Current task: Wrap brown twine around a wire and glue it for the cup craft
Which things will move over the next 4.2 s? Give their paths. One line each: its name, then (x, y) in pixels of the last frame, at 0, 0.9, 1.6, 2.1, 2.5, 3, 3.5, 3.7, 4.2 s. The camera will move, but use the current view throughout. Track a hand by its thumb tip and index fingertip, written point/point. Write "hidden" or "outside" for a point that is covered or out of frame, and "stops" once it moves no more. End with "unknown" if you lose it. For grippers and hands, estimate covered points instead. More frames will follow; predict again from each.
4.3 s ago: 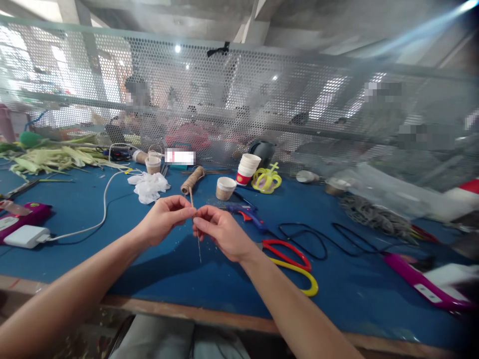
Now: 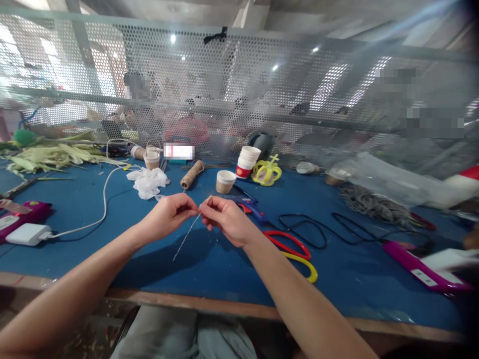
left hand: (195, 212)/(194, 216) (201, 217)/(194, 221) (203, 217)/(195, 223) (198, 218)/(194, 224) (200, 219)/(193, 224) (200, 219)/(196, 225) (201, 220)/(194, 225) (199, 221)/(195, 226) (197, 219)/(193, 225)

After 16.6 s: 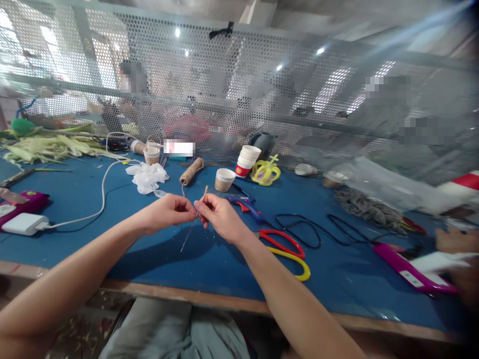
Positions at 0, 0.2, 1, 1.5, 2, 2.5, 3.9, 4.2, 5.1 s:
thin wire wrapped with brown twine: (195, 216) (195, 216) (195, 217) (196, 216) (196, 216) (197, 216) (198, 206) (199, 210) (197, 218)
left hand: (199, 214)/(192, 221) (199, 215)/(192, 220) (197, 215)/(189, 220) (199, 212)/(192, 218) (202, 215)/(193, 219) (199, 214)/(192, 219) (199, 206)/(193, 210) (202, 211)/(195, 215) (204, 215)/(195, 221)
right hand: (193, 201)/(201, 211) (193, 202)/(202, 212) (193, 202)/(201, 211) (197, 200)/(202, 209) (196, 203)/(198, 210) (195, 201)/(202, 210) (199, 200)/(197, 199) (198, 201)/(201, 207) (197, 203)/(198, 209)

